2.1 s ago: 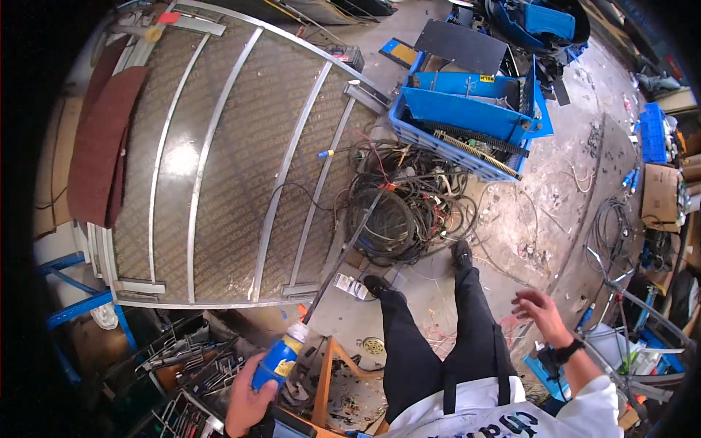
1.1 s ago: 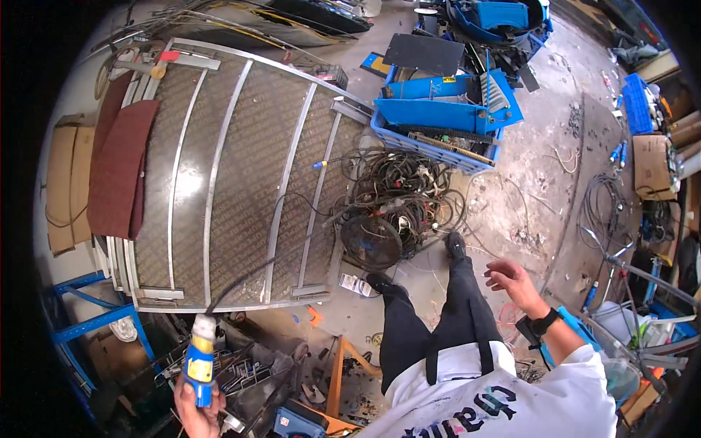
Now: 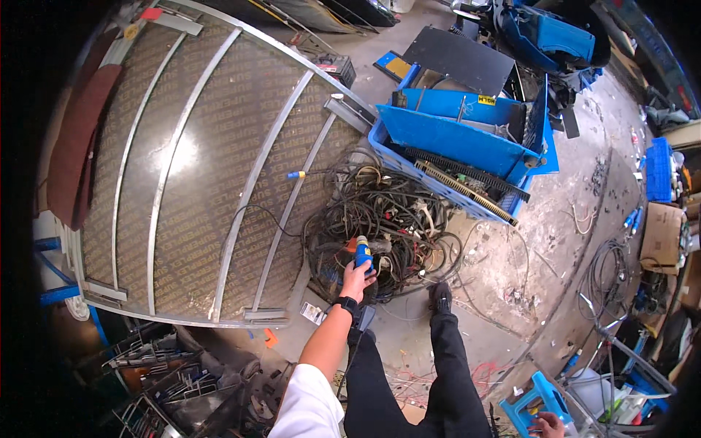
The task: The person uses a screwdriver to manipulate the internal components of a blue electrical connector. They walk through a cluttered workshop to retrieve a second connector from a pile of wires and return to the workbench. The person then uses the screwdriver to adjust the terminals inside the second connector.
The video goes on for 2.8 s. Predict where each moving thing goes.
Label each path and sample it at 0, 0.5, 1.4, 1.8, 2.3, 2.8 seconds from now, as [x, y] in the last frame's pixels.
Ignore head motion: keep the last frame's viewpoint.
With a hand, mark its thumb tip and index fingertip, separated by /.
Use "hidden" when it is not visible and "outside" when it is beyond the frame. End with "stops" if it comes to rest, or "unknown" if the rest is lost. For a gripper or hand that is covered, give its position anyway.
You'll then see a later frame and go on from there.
blue and yellow connector with black cable: [363, 255] [365, 240] [397, 267] [482, 368] outside outside
left hand: [368, 261]/[367, 260] [354, 239]/[371, 239] [402, 300]/[410, 285] [469, 404]/[470, 373] [417, 274]/[404, 270] [247, 143]/[261, 196]
right hand: [543, 421]/[541, 415] [541, 416]/[537, 411] [530, 386]/[525, 382] [469, 365]/[470, 353] outside outside/[541, 428]

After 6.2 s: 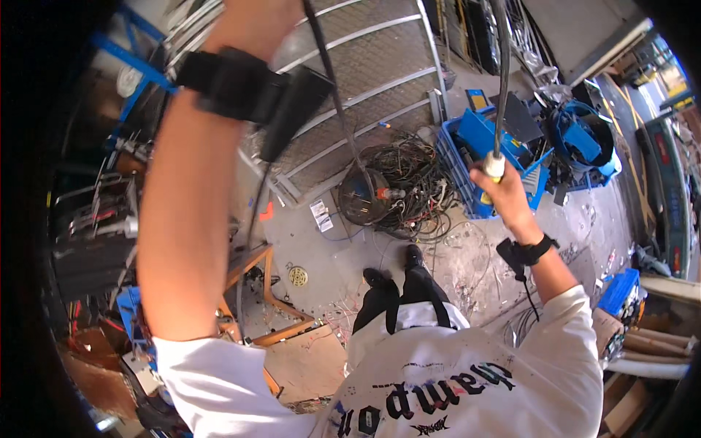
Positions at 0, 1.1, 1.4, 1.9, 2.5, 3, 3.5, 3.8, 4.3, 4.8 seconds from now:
blue and yellow connector with black cable: [492, 175] [445, 137] hidden hidden hidden hidden hidden hidden hidden hidden
left hand: outside [433, 191]/[435, 179] [375, 234]/[371, 229] [378, 390]/[384, 393] [449, 394]/[457, 389] [404, 421]/[413, 418] outside/[380, 436] outside outside outside
right hand: [473, 175]/[479, 167] [501, 289]/[500, 287] [503, 246]/[499, 243] [399, 212]/[394, 208] [286, 387]/[283, 381] [245, 393]/[245, 390] [222, 420]/[223, 419] [210, 417]/[211, 415] [195, 418]/[195, 415] [170, 399]/[171, 396]

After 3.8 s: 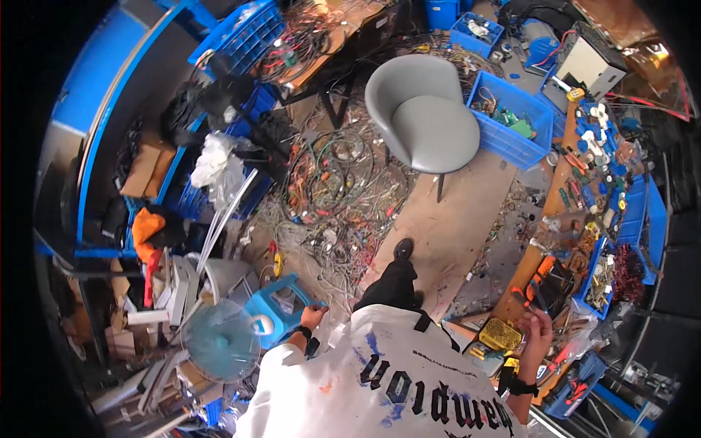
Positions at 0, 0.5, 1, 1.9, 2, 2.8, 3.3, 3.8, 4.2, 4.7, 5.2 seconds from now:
left hand: [328, 308]/[321, 312] [364, 217]/[357, 221] [411, 177]/[399, 180] [447, 129]/[438, 133] [447, 127]/[438, 131] [465, 84]/[458, 88] [468, 69]/[462, 69] [447, 55]/[442, 58] [423, 56]/[419, 58] [423, 51]/[420, 46] [425, 55]/[424, 50]
right hand: [537, 318]/[537, 312] [569, 292]/[568, 290] [611, 252]/[609, 249] [640, 176]/[638, 176] [641, 164]/[640, 165] [632, 104]/[631, 105] [621, 96]/[620, 97] [590, 67]/[589, 70] [534, 39]/[534, 46] [524, 54]/[525, 61] [513, 52]/[513, 58]

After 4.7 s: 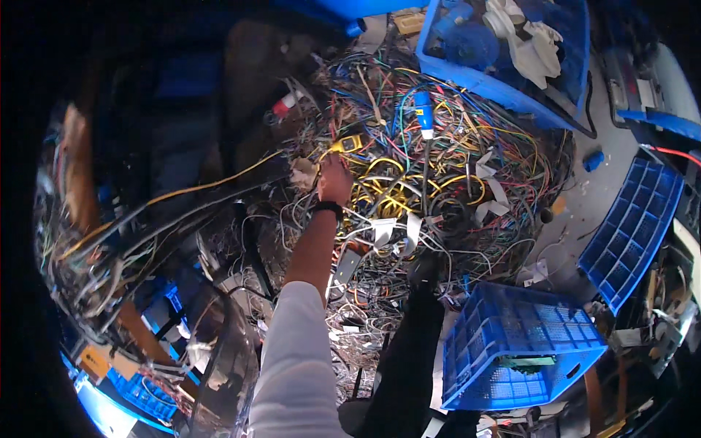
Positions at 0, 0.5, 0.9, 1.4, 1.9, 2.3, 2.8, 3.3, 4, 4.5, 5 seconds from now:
yellow control box with yellow cable: [347, 145] [360, 147] [404, 214] outside hidden [582, 395] [387, 174] [371, 171] stops
blue three-pin plug with knotted black cable: [424, 113] [424, 113] [424, 113] [424, 113] [424, 113] [424, 113] [424, 113] [439, 134] [540, 284] hidden hidden
left hand: [346, 174]/[335, 154] [361, 161]/[352, 141] [400, 226]/[397, 215] outside/[581, 417] unknown

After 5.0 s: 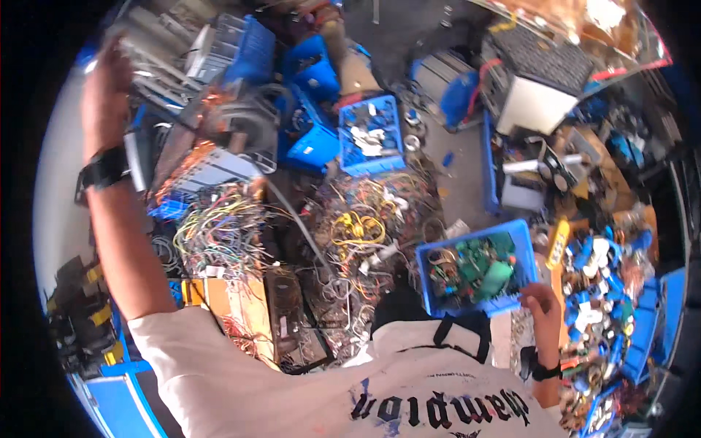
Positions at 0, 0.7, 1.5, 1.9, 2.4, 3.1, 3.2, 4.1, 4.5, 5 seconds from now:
blue three-pin plug with knotted black cable: hidden outside [543, 240] [553, 273] [580, 300] [588, 329] [589, 330] [551, 409] [587, 419] [594, 421]
left hand: [113, 45]/[125, 35] outside/[199, 17] [557, 237]/[557, 224] [558, 255]/[560, 236] [562, 259]/[578, 245] [508, 261]/[514, 248] [511, 259]/[517, 248] [581, 272]/[588, 249] [646, 338]/[662, 323] [639, 352]/[655, 339]
right hand: [530, 299]/[531, 287] [489, 285]/[488, 272] [557, 350]/[634, 293] [551, 335]/[617, 299] [585, 337]/[609, 313] [610, 374]/[612, 342] [609, 377]/[612, 346] [544, 424]/[546, 405] [575, 424]/[578, 407] [582, 427]/[583, 415]

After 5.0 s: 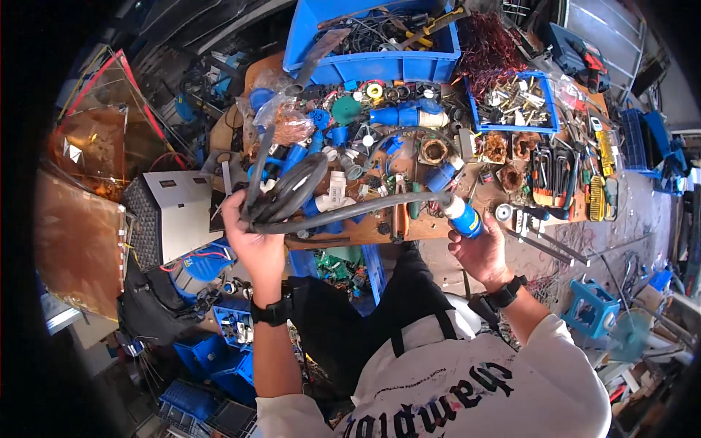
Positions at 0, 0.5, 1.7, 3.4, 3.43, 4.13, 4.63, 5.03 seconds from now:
blue three-pin plug with knotted black cable: [461, 216] [457, 219] [415, 216] [443, 212] [441, 209] [427, 238] [421, 245] [410, 250]
left hand: [284, 209]/[248, 191] [316, 187]/[288, 169] [300, 196]/[284, 186] [305, 233]/[302, 232] [299, 235]/[297, 234] [223, 183]/[218, 178] [246, 164]/[242, 156] [269, 184]/[268, 175]
right hand: [487, 212]/[463, 212] [475, 219]/[453, 223] [434, 225]/[428, 208] [450, 224]/[433, 206] [453, 222]/[435, 206] [445, 259]/[455, 231] [446, 264]/[456, 240] [430, 268]/[441, 250]

